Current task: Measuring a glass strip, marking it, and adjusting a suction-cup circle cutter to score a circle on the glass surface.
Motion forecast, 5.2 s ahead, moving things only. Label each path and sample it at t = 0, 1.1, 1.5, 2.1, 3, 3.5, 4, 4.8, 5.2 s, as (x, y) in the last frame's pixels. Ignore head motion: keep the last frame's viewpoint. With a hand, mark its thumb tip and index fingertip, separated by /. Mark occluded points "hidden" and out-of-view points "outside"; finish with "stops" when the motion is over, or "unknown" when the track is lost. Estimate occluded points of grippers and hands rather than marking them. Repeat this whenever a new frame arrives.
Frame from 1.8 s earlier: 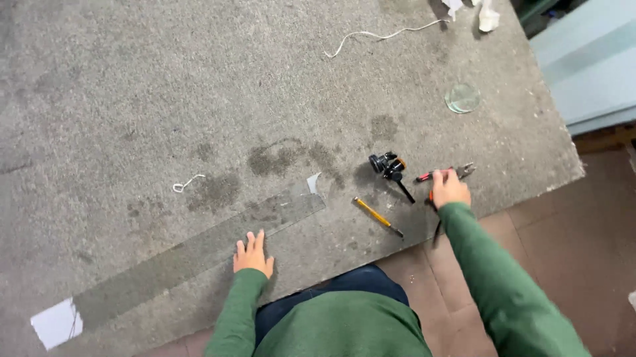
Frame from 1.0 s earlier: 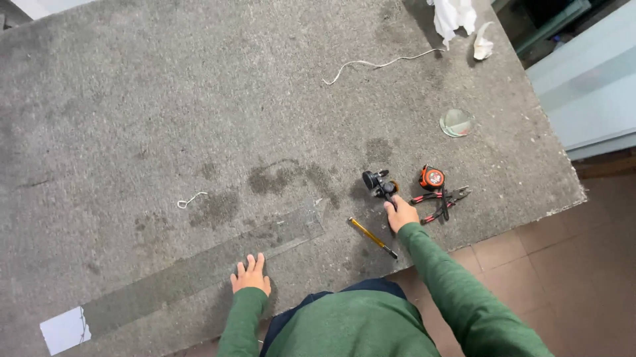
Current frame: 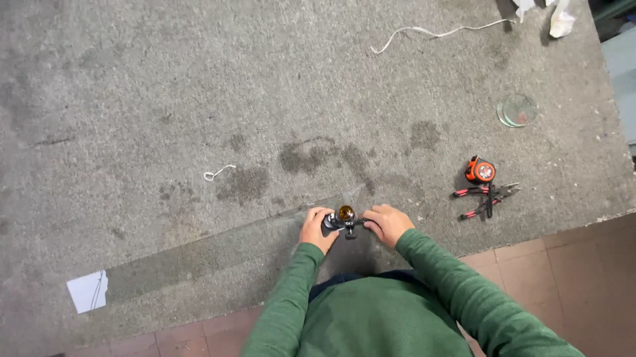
left hand: (337, 233)/(333, 210) (344, 225)/(342, 205) (354, 221)/(339, 211) (354, 221)/(339, 209) (352, 223)/(340, 205) (357, 219)/(334, 206) (352, 222)/(336, 212) (342, 229)/(336, 212) (346, 225)/(340, 209)
right hand: (362, 221)/(365, 217) (373, 208)/(371, 205) (373, 206)/(371, 203) (375, 205)/(373, 203) (374, 204)/(372, 202) (374, 204)/(372, 203) (375, 205)/(374, 204) stops

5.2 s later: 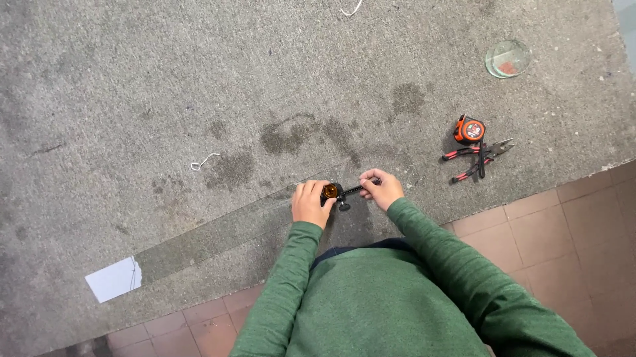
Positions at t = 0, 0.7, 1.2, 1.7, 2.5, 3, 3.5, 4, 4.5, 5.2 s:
black suction-cup circle cutter with amber cap: (334, 194) (336, 196) (335, 195) (331, 180) (266, 194) (261, 205) (255, 218) (259, 226) (260, 230) (231, 229)
left hand: (335, 201)/(327, 186) (337, 196)/(334, 186) (340, 203)/(334, 172) (338, 193)/(323, 170) (272, 187)/(271, 172) unknown
right hand: (362, 183)/(361, 180) (362, 183)/(360, 181) (362, 182)/(359, 181) (369, 164)/(363, 159) unknown

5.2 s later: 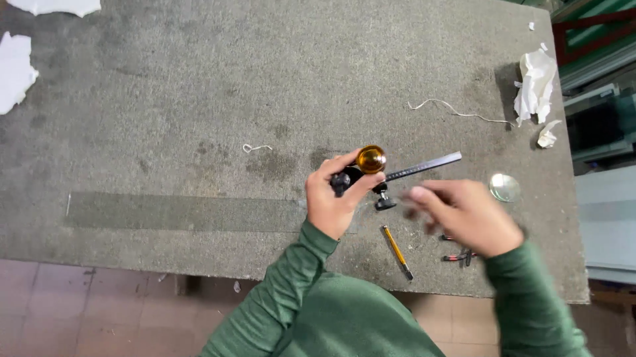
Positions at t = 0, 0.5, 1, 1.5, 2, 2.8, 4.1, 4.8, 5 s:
black suction-cup circle cutter with amber cap: (368, 174) (397, 226) (417, 222) (423, 211) (432, 214) (444, 213) (409, 194) (397, 191) (393, 194)
left hand: (383, 178)/(370, 153) (397, 234)/(390, 205) (423, 248)/(409, 206) (427, 238)/(414, 194) (434, 243)/(423, 197) (446, 238)/(432, 193) (408, 192)/(399, 172) (383, 188)/(392, 169) (381, 189)/(386, 167)
right hand: (415, 191)/(409, 207) (505, 210)/(432, 156) (533, 190)/(452, 152) (539, 189)/(456, 152) (539, 183)/(456, 153) (554, 187)/(471, 151) (597, 225)/(530, 172) (590, 261)/(521, 193) (605, 234)/(508, 176)

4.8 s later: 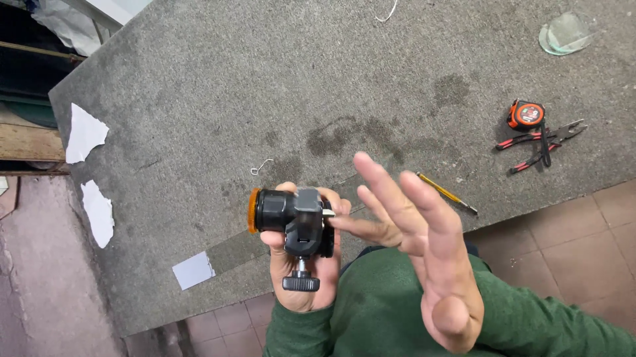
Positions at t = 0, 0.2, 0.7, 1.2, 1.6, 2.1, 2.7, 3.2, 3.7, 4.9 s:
black suction-cup circle cutter with amber cap: (300, 220) (301, 222) (308, 224) (311, 224) (314, 221) (317, 210) (346, 183) (336, 195) (332, 243) (328, 236)
left hand: (266, 239)/(292, 191) (268, 239)/(288, 191) (280, 241)/(292, 191) (288, 240)/(290, 190) (291, 235)/(292, 189) (301, 225)/(302, 181) (345, 201)/(332, 182) (338, 197)/(322, 178) (312, 250)/(309, 235) (298, 240)/(306, 226)
right hand: (458, 316)/(405, 182) (497, 244)/(401, 147) (495, 181)/(392, 135) (494, 165)/(390, 133) (485, 157)/(385, 134) (427, 198)/(390, 168) (402, 167)/(387, 173) (396, 170)/(379, 167) (428, 211)/(375, 152) (419, 203)/(403, 138)

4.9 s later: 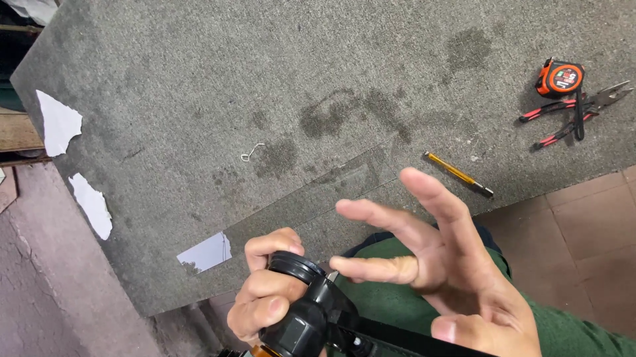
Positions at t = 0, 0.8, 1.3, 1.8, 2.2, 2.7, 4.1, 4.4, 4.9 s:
black suction-cup circle cutter with amber cap: (316, 312) (320, 312) (324, 309) (325, 308) (322, 306) (371, 214) (392, 179) (385, 178) (386, 175)
left hand: (278, 319)/(286, 305) (282, 312)/(285, 304) (277, 311)/(291, 302) (274, 314)/(290, 305) (278, 304)/(291, 300) (382, 223)/(364, 190) (372, 188)/(366, 165) (370, 194)/(360, 164) (371, 187)/(362, 164)
right hand: (439, 324)/(411, 175) (443, 308)/(402, 171) (448, 300)/(405, 168) (479, 279)/(411, 155) (486, 236)/(392, 153) (404, 200)/(390, 204) (411, 171)/(404, 172) (405, 170)/(398, 170) (405, 165)/(398, 166)

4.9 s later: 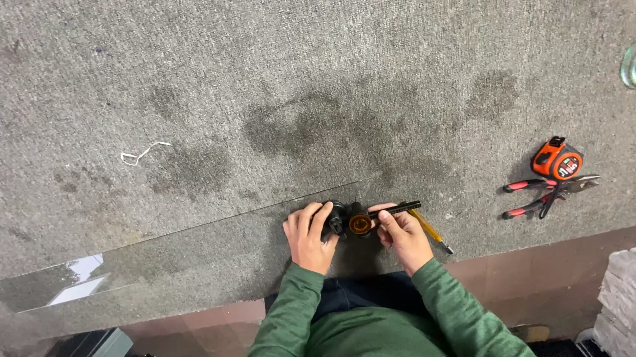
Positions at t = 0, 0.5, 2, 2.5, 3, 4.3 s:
left hand: (332, 227)/(331, 204) (321, 224)/(327, 202) (324, 208)/(327, 203) (320, 212)/(327, 206) (323, 213)/(327, 206) (323, 217)/(331, 203)
right hand: (381, 212)/(370, 208) (381, 216)/(370, 215) (381, 224)/(373, 223) (383, 222)/(377, 218) (383, 225)/(377, 221) (371, 189)/(365, 187)

